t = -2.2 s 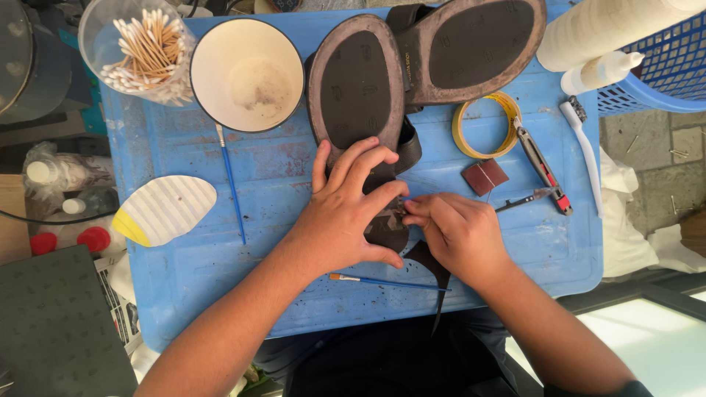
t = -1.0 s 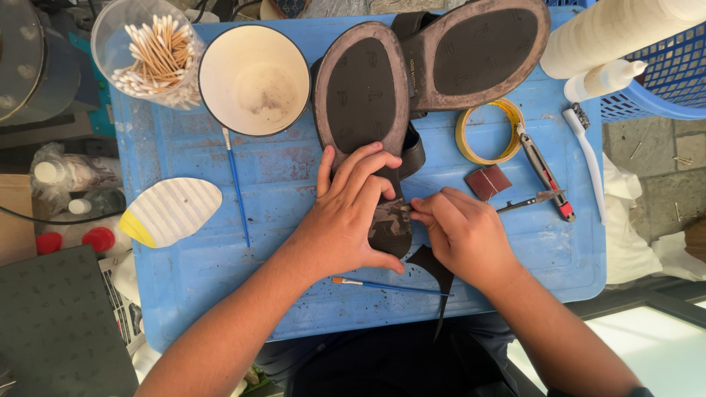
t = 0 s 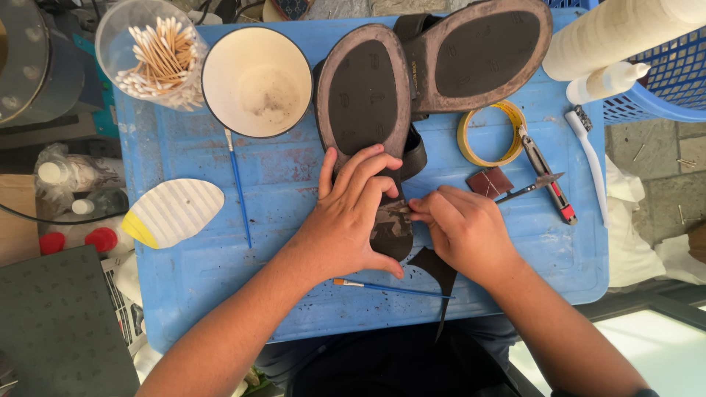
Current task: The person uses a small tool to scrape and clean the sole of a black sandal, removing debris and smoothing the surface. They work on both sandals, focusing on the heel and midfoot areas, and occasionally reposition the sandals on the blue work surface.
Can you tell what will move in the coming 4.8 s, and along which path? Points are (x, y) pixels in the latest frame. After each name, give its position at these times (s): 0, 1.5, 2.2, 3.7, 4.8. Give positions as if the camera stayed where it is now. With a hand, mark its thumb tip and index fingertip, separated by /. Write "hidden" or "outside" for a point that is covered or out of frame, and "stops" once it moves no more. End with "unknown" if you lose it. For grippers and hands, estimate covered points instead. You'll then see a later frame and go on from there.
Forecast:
thin dark metal scraping tool: (499, 201) (513, 207) (515, 205) (515, 209) (534, 203)
left hand: (401, 280)/(391, 194) (399, 277)/(400, 195) (400, 276)/(399, 193) (401, 277)/(400, 194) (405, 257)/(385, 202)
right hand: (429, 214)/(423, 207) (417, 211)/(410, 193) (419, 208)/(410, 192) (419, 208)/(415, 194) (443, 194)/(447, 182)

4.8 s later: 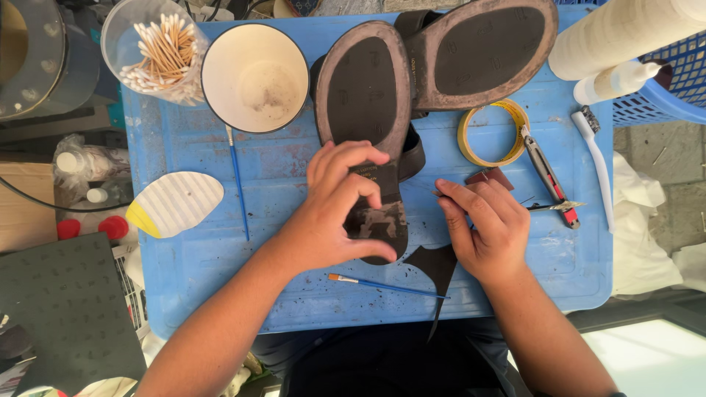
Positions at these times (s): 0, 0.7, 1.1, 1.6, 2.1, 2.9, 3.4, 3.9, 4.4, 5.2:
thin dark metal scraping tool: (529, 207) (533, 206) (534, 210) (523, 232) (519, 234) (513, 239) (515, 244) (511, 248) (507, 247) (512, 251)
left hand: (397, 259)/(377, 202) (402, 235)/(362, 168) (419, 235)/(408, 194) (394, 281)/(421, 192) (399, 279)/(414, 201) stops
right hand: (438, 195)/(441, 183) (450, 190)/(453, 180) (444, 194)/(454, 187) (428, 246)/(431, 230) (426, 234)/(427, 226) (424, 232)/(424, 223) (424, 230)/(427, 224) (423, 228)/(426, 224) (423, 224)/(425, 221) (422, 230)/(425, 226)

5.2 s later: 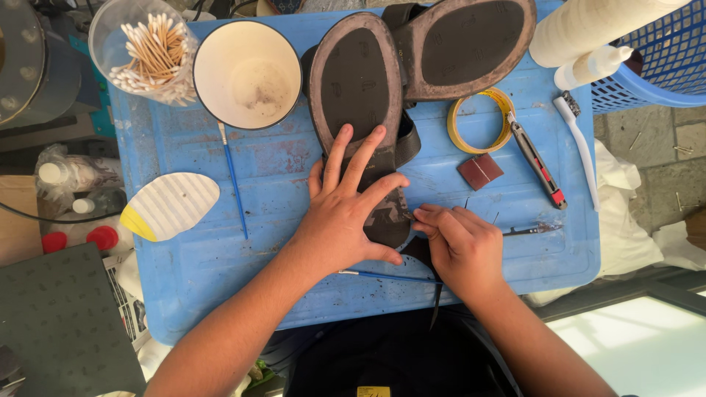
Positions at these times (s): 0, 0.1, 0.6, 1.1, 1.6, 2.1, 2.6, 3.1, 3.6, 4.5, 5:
thin dark metal scraping tool: (505, 234) (503, 230) (502, 224) (502, 211) (504, 217) (500, 209) (507, 215) (508, 216) (509, 218) stops

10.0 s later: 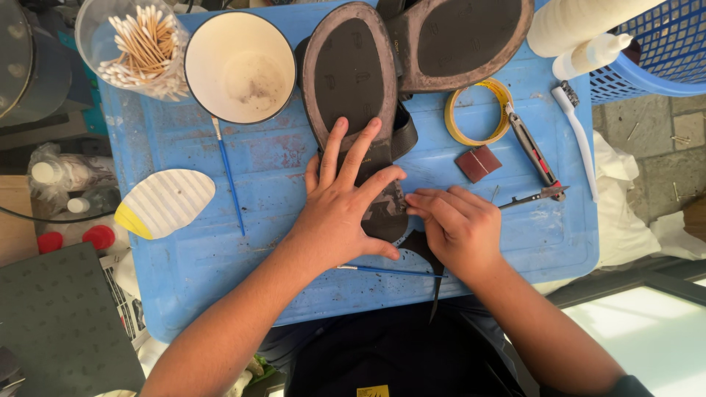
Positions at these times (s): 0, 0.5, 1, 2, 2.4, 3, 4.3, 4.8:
thin dark metal scraping tool: (502, 206) (507, 211) (508, 216) (501, 216) (503, 217) (527, 201) (501, 177) (503, 190)
left hand: (396, 264)/(403, 183) (394, 265)/(401, 184) (396, 261)/(404, 180) (396, 264)/(402, 183) (393, 263)/(400, 184) (394, 242)/(409, 195) (390, 253)/(397, 176) (389, 252)/(394, 180)
right hand: (420, 206)/(413, 198) (419, 213)/(416, 205) (418, 214)/(417, 207) (415, 214)/(414, 207) (416, 217)/(415, 211) (433, 202)/(433, 190) (428, 198)/(415, 193) (428, 208)/(418, 205)

